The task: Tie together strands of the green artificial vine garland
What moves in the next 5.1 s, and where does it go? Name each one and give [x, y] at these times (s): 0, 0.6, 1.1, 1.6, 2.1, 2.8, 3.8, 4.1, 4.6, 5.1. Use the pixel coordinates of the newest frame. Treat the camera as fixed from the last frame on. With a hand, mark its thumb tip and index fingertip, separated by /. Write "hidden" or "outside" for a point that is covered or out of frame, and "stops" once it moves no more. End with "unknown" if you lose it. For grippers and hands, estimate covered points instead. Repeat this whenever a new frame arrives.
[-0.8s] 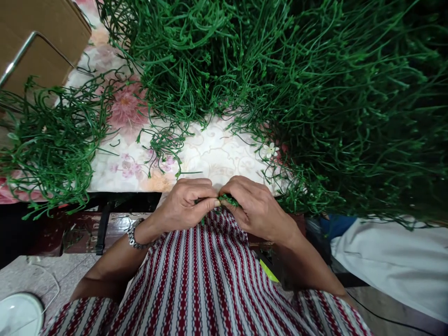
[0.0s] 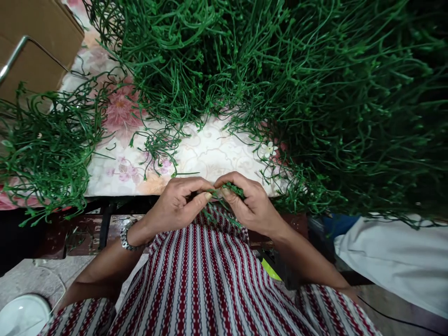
small bundle of green vine strands: [224, 196] [227, 195] [219, 223] [223, 200] [221, 204] [226, 195] [225, 201] [222, 219] [238, 224] [239, 203]
left hand: [213, 194]/[216, 196] [214, 196]/[222, 189] [198, 216]/[192, 228] [205, 196]/[210, 193] [207, 201]/[204, 209] [215, 192]/[217, 196] [210, 198]/[209, 204] [205, 211]/[202, 223] [210, 221]/[209, 230] [224, 210]/[219, 217]
right hand: [225, 191]/[218, 187] [219, 198]/[218, 195] [233, 215]/[227, 222] [220, 196]/[216, 191] [221, 206]/[215, 204] [216, 197]/[219, 192] [217, 203]/[214, 196] [220, 217]/[221, 223] [229, 233]/[233, 239] [231, 204]/[232, 208]

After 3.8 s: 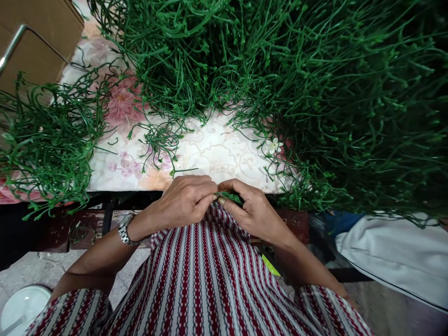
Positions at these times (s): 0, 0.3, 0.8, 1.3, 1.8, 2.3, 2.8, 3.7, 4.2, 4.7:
small bundle of green vine strands: [228, 197] [225, 215] [241, 220] [242, 200] [243, 200] [230, 189] [231, 196] [229, 221] [275, 214] hidden
left hand: [213, 195]/[212, 200] [208, 208]/[204, 219] [213, 218]/[212, 226] [227, 207]/[221, 214] [224, 208]/[224, 212] [222, 186]/[223, 188] [223, 188]/[219, 189] [203, 161]/[199, 172] [225, 191]/[224, 197] [226, 205]/[223, 209]
right hand: [220, 199]/[217, 192] [223, 213]/[224, 220] [233, 229]/[236, 235] [234, 201]/[234, 204] [234, 201]/[235, 203] [219, 197]/[225, 193] [218, 202]/[219, 201] [224, 219]/[223, 221] [266, 214]/[263, 215] [259, 209]/[255, 208]

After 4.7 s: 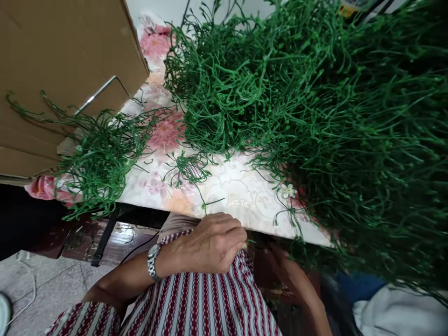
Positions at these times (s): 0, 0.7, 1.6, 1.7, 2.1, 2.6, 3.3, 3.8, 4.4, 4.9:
loose sprig of green vine strands: [188, 169] [188, 169] [211, 189] [214, 192] [238, 206] [231, 214] [230, 220] [228, 225] [223, 222] [225, 220]
left hand: [243, 243]/[238, 246] [245, 275]/[255, 262] unknown
right hand: [267, 251]/[261, 249] [214, 189]/[217, 197] [247, 245]/[242, 236] [246, 245]/[241, 235] [291, 226]/[288, 218] [246, 216]/[240, 204] [242, 219]/[236, 216] [236, 221]/[233, 219] [232, 222]/[229, 222] [231, 222]/[229, 220]

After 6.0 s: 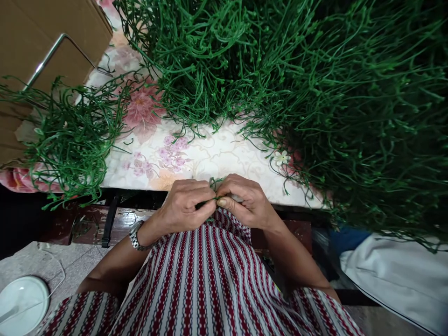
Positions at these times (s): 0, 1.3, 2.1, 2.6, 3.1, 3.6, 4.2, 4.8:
loose sprig of green vine strands: [216, 198] [211, 204] [213, 191] [218, 193] [211, 215] [211, 196] [213, 232] [211, 187]
left hand: [213, 198]/[211, 207] [209, 188]/[207, 199] [205, 184]/[218, 177] [213, 188]/[216, 183] [212, 202]/[203, 212] [213, 181]/[207, 192] [210, 222]/[196, 227] [209, 174]/[213, 174]
right hand: [218, 202]/[218, 201] [216, 192]/[211, 185] [263, 167]/[260, 151] [219, 191]/[215, 186] [220, 204]/[222, 212] [214, 188]/[214, 181] [230, 227]/[227, 229] [292, 161]/[286, 146]

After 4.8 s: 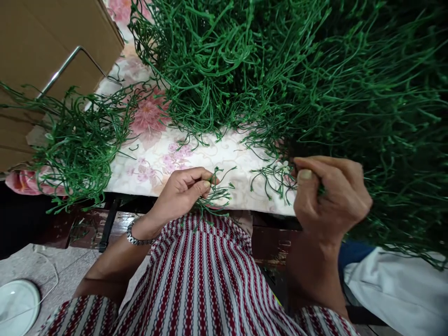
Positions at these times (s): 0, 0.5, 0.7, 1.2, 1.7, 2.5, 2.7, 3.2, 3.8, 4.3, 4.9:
loose sprig of green vine strands: [214, 196] [219, 195] [219, 195] [215, 208] [209, 213] [209, 198] [215, 195] [214, 194] [214, 207] [214, 209] [220, 199]
left hand: [212, 183]/[215, 183] [218, 187]/[217, 190] [218, 186]/[216, 189] [220, 191]/[219, 191] [206, 173]/[203, 176] [218, 175]/[217, 174] [211, 186]/[211, 182] [212, 190]/[209, 186] [216, 199]/[212, 193] [216, 199]/[213, 199] [210, 195]/[216, 189]
right hand: [294, 173]/[288, 159] [229, 185]/[228, 184] [239, 196]/[246, 183] [217, 197]/[215, 187] [221, 198]/[219, 211] [217, 196]/[212, 198] [224, 193]/[218, 192] [220, 193]/[215, 188] [219, 198]/[217, 201] [219, 198]/[219, 202] [216, 195]/[221, 199]

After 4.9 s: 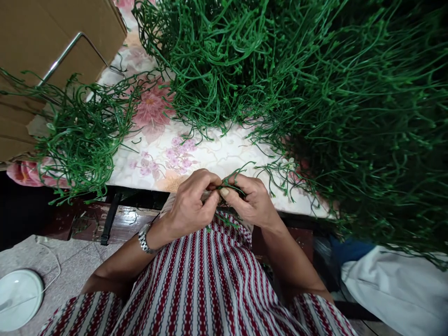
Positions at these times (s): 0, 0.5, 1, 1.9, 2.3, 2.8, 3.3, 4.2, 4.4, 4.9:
loose sprig of green vine strands: [225, 194] [221, 198] [222, 201] [225, 226] [222, 230] [223, 222] [213, 233] [225, 206] [221, 251] [213, 188]
left hand: [215, 190]/[222, 184] [213, 186]/[212, 188] [212, 189]/[216, 190] [209, 216]/[199, 217] [214, 222]/[198, 222] [205, 213]/[196, 211] [210, 228]/[196, 228] [216, 193]/[204, 205] [205, 233]/[194, 236] [214, 180]/[205, 191]
right hand: [222, 190]/[226, 194] [224, 189]/[219, 191] [223, 191]/[220, 194] [225, 221]/[237, 220] [224, 225]/[236, 224] [219, 214]/[231, 218] [219, 225]/[225, 229] [221, 198]/[221, 202] [219, 240]/[232, 243] [260, 181]/[251, 189]

